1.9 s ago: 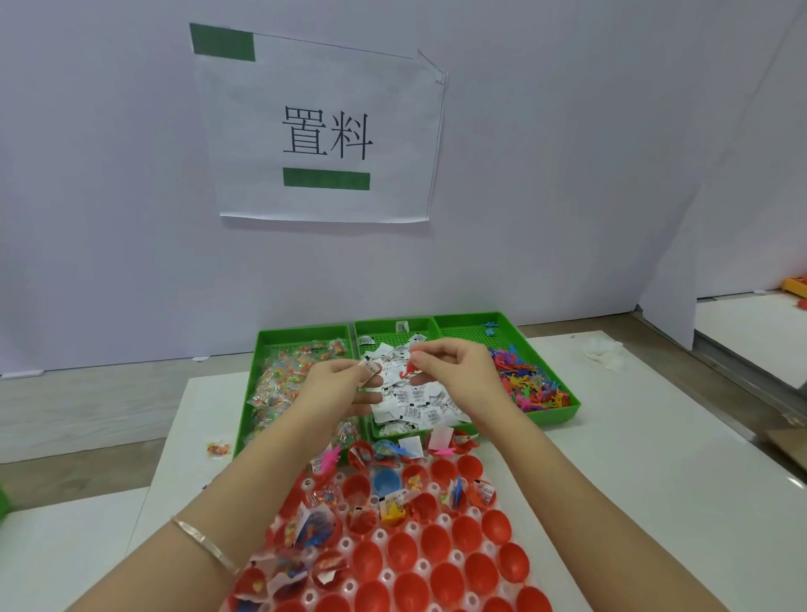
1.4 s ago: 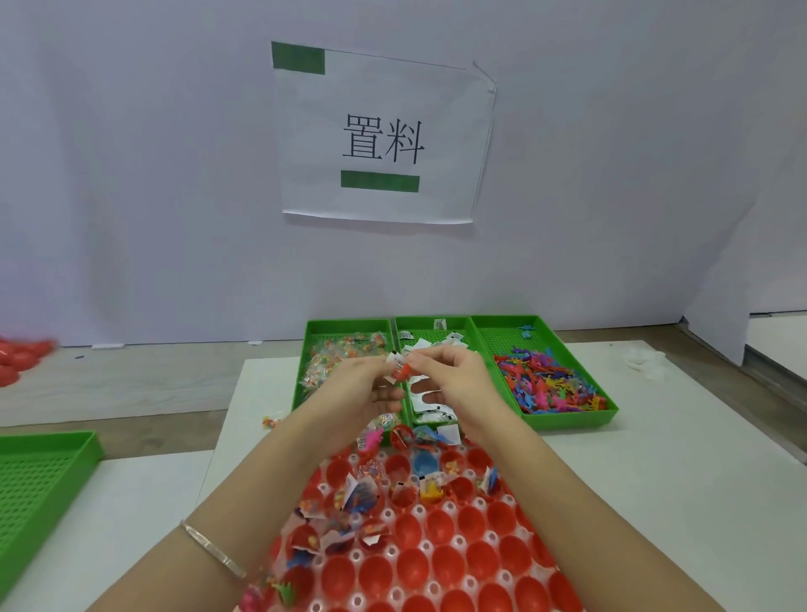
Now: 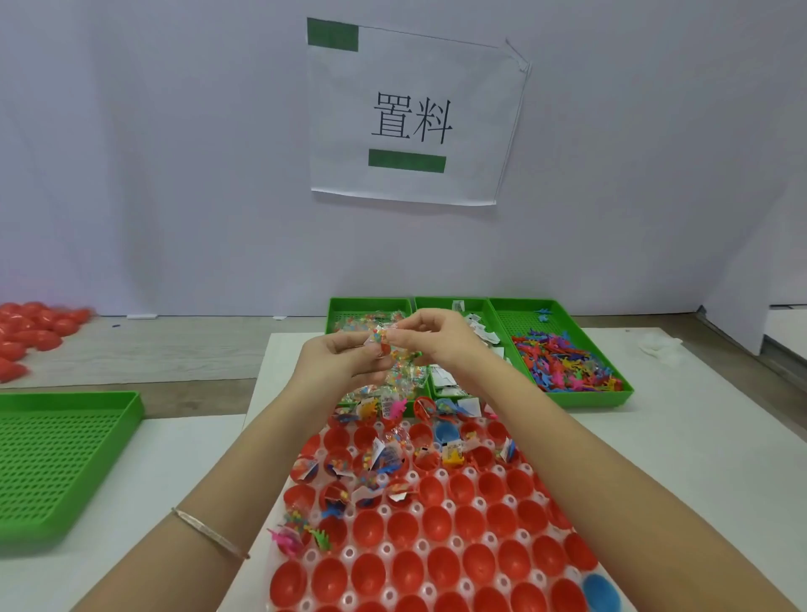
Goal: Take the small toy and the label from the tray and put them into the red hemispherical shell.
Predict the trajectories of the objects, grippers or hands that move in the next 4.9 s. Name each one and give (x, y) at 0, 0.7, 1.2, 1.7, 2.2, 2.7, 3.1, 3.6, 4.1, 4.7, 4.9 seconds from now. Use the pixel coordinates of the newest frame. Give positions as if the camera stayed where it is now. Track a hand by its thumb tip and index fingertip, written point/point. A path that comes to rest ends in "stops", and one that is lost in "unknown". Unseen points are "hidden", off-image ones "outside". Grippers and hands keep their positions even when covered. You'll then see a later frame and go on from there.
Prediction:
small orange-red toy: (385, 346) hidden hidden hidden hidden hidden hidden (431, 491) stops
clear packet of colorful beads: (383, 337) (413, 396) (414, 486) (434, 487) hidden hidden hidden (433, 494) stops
left hand: (381, 346)/(380, 338) (382, 408)/(375, 361) (415, 480)/(423, 447) (424, 483)/(428, 468) (439, 474)/(439, 460) (432, 485)/(438, 457) (433, 451)/(439, 442) (388, 363)/(388, 350) (391, 354)/(397, 352) (319, 370)/(327, 361) (311, 381)/(319, 372)
right hand: (384, 337)/(392, 336) (428, 406)/(428, 401) (431, 483)/(430, 483) (442, 500)/(431, 462) (464, 457)/(460, 444) (477, 448)/(473, 438) (608, 363)/(599, 348) (556, 379)/(560, 369) (559, 370)/(561, 355) (554, 349)/(551, 337) (536, 362)/(534, 348)

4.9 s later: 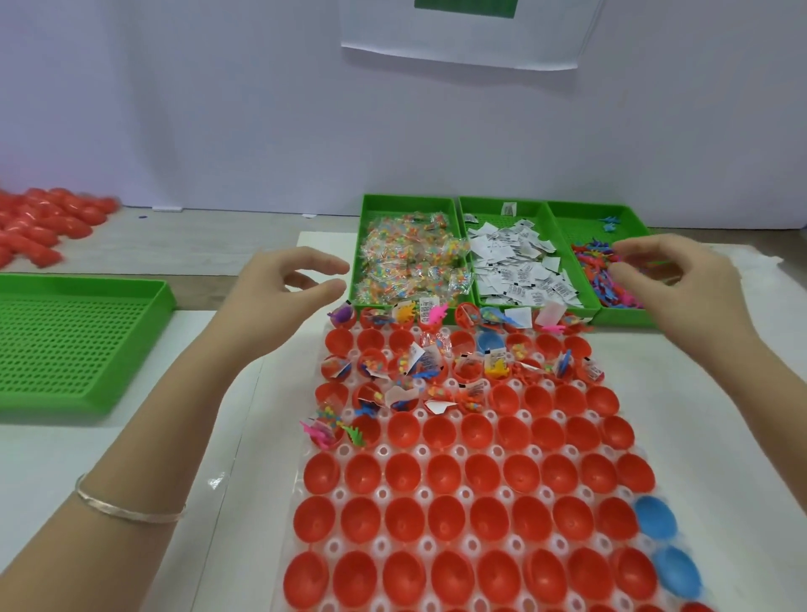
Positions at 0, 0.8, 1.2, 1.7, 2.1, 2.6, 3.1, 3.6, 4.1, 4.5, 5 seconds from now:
small orange-red toy: (472, 399) (469, 396) (468, 392) (392, 430) (401, 417) (395, 427) (390, 436) stops
white barcode label: (439, 406) (439, 406) (439, 406) hidden hidden hidden hidden (411, 433) (408, 417) (406, 415) (410, 398)
left hand: (343, 276)/(352, 266) (357, 295)/(361, 281) (359, 294)/(363, 280) (359, 292)/(361, 274) (355, 419)/(395, 380) (375, 372)/(391, 370) (345, 363)/(362, 340) (369, 371)/(390, 347) (367, 355)/(380, 350) (351, 366)/(373, 354) (381, 435)/(375, 430)
right hand: (610, 268)/(610, 251) (466, 399)/(449, 373) (482, 390)/(466, 383) (409, 431)/(384, 422) (422, 419)/(403, 413) (413, 450)/(394, 424) (407, 446)/(401, 433) (397, 442)/(389, 418) (399, 439)/(411, 417) (393, 444)/(400, 411) (411, 395)/(414, 397)

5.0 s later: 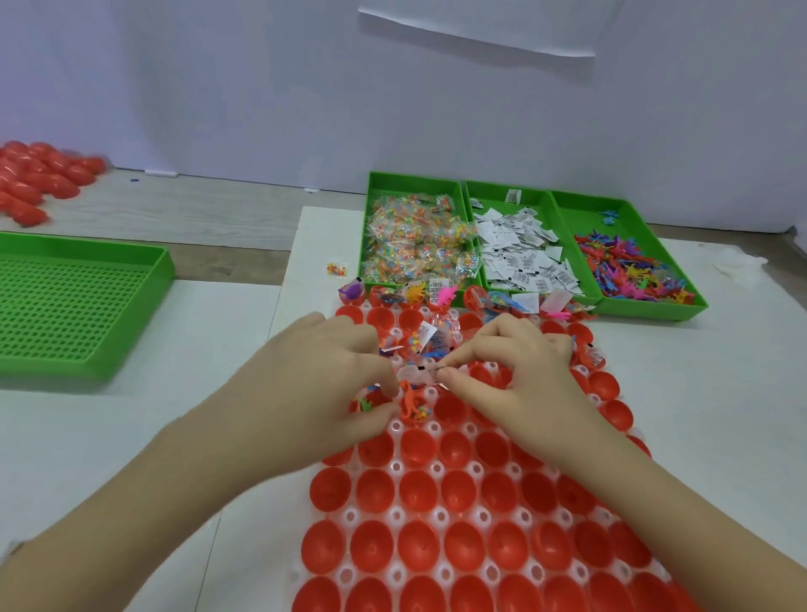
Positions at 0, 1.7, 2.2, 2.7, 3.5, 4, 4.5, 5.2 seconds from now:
red hemispherical shell: (347, 344) (347, 344) (347, 344) (347, 344) (347, 344) (316, 337) (311, 373) (308, 378)
small white folded label: hidden hidden (353, 346) (353, 346) (353, 346) (326, 339) (274, 408) hidden
white barcode label: (426, 375) hidden hidden hidden (450, 382) (450, 382) (450, 382) hidden
left hand: (399, 409)/(391, 405) (403, 407)/(391, 407) (371, 463)/(380, 443) (399, 512)/(401, 475) (353, 399)/(344, 359) (347, 414)/(349, 371) (263, 386)/(283, 341) (302, 395)/(316, 379)
right hand: (428, 372)/(431, 373) (413, 390)/(414, 397) (416, 378)/(413, 385) (422, 364)/(413, 372) (557, 182)/(552, 176) (452, 270)/(463, 249) (468, 245)/(474, 238) (377, 412)/(380, 398)

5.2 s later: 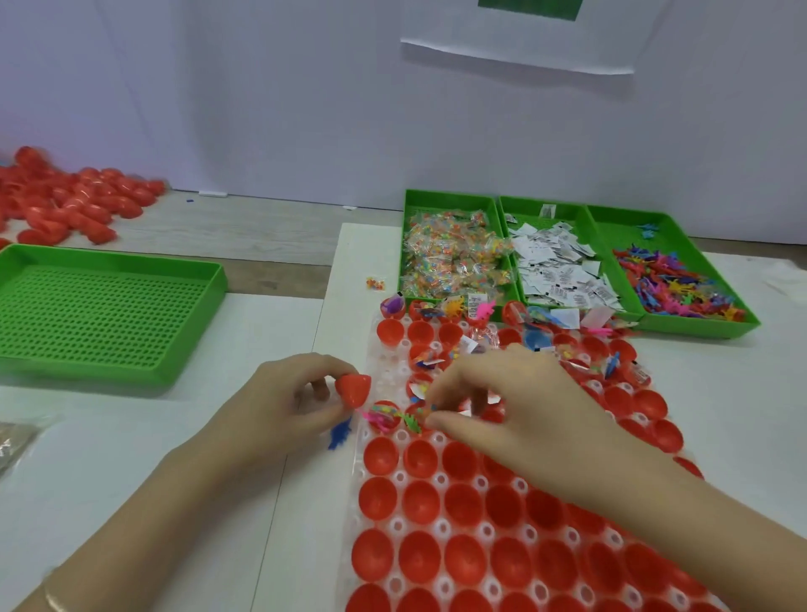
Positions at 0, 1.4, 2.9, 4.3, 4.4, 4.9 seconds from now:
red hemispherical shell: (353, 389) (392, 352) hidden hidden hidden (387, 358)
small white folded label: hidden hidden (318, 380) (390, 361) (390, 362) (391, 333)
left hand: (346, 405)/(361, 390) (374, 365)/(394, 357) (324, 387)/(317, 398) (354, 442)/(360, 431) (352, 440)/(357, 431) (346, 427)/(365, 415)
right hand: (426, 424)/(428, 410) (386, 365)/(388, 352) (334, 358)/(323, 339) (388, 344)/(375, 341) (387, 345)/(371, 338) (399, 321)/(391, 321)

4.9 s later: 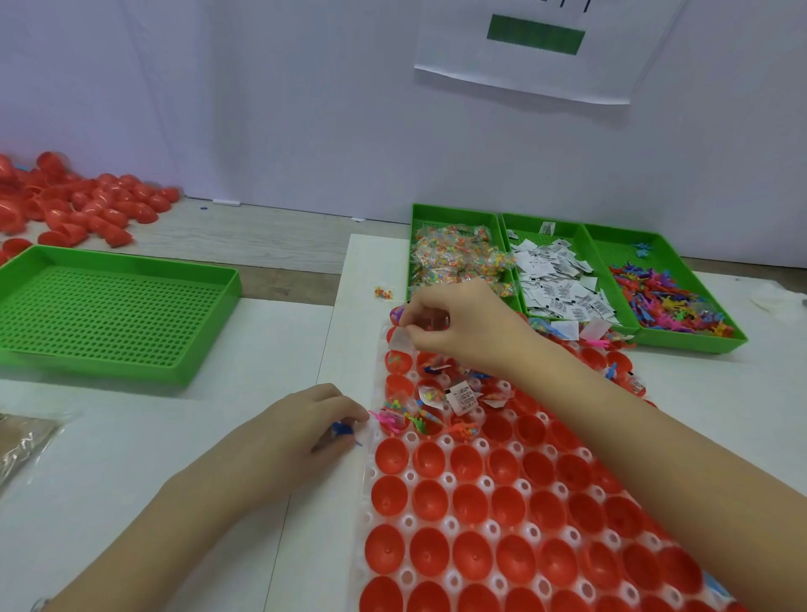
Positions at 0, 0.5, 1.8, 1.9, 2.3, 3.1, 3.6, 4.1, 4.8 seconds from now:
small blue dinosaur toy: (343, 429) (343, 428) (405, 335) (403, 340) (404, 359) hidden hidden hidden hidden
small white folded label: (402, 339) (397, 355) stops
white barcode label: (462, 397) (462, 397) (462, 397) (462, 397) (462, 397) (461, 397) (448, 405) (525, 365) (548, 356)
left hand: (356, 428)/(374, 417) (356, 425)/(359, 418) (391, 376)/(375, 379) (395, 380)/(379, 386) (388, 386)/(389, 383) (444, 396)/(445, 388) (418, 370)/(436, 379) (459, 374)/(413, 388) (450, 369)/(423, 380)
right hand: (410, 328)/(402, 328) (396, 344)/(395, 341) (403, 323)/(398, 325) (401, 326)/(396, 329) (401, 348)/(395, 347) (469, 397)/(467, 383) (445, 390)/(446, 384) (525, 366)/(527, 369) (550, 352)/(546, 344)

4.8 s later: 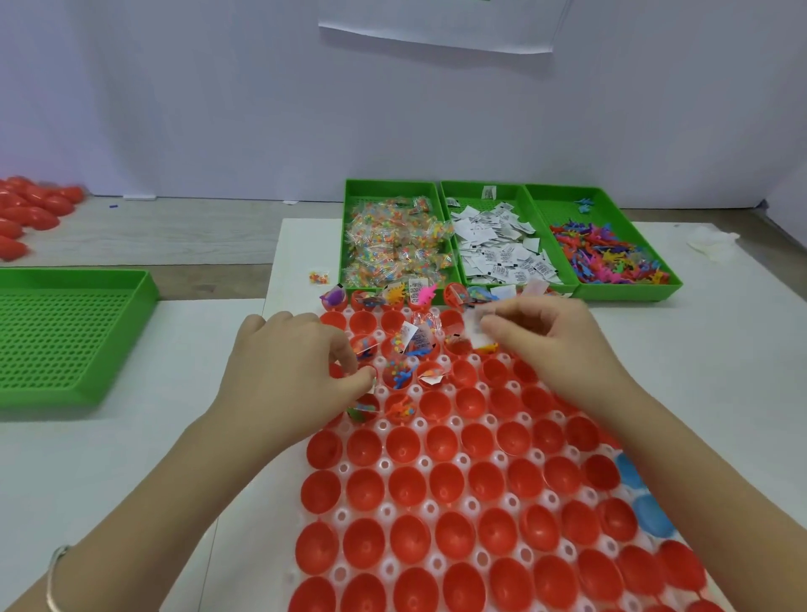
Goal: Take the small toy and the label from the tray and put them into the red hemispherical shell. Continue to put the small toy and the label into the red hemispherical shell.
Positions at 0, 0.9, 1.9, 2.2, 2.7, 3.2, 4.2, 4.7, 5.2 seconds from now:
white barcode label: (478, 326) (529, 243) (555, 232) (566, 239) (565, 245) (564, 287) (475, 378) (551, 314) (570, 320)
white paper label: (368, 379) (364, 384) (355, 388) (352, 384) (346, 370) (442, 407) (440, 402) stops
left hand: (380, 351)/(354, 366) (382, 352)/(353, 363) (367, 372)/(351, 365) (362, 365)/(348, 363) (355, 346)/(341, 352) (458, 396)/(448, 376) (436, 408)/(440, 392) (363, 343)/(327, 373) (356, 350)/(328, 365)
right hand: (480, 321)/(472, 313) (527, 236)/(521, 243) (557, 232)/(552, 216) (570, 238)/(565, 225) (572, 240)/(566, 233) (568, 283)/(577, 260) (486, 376)/(481, 374) (558, 316)/(563, 306) (578, 322)/(588, 309)

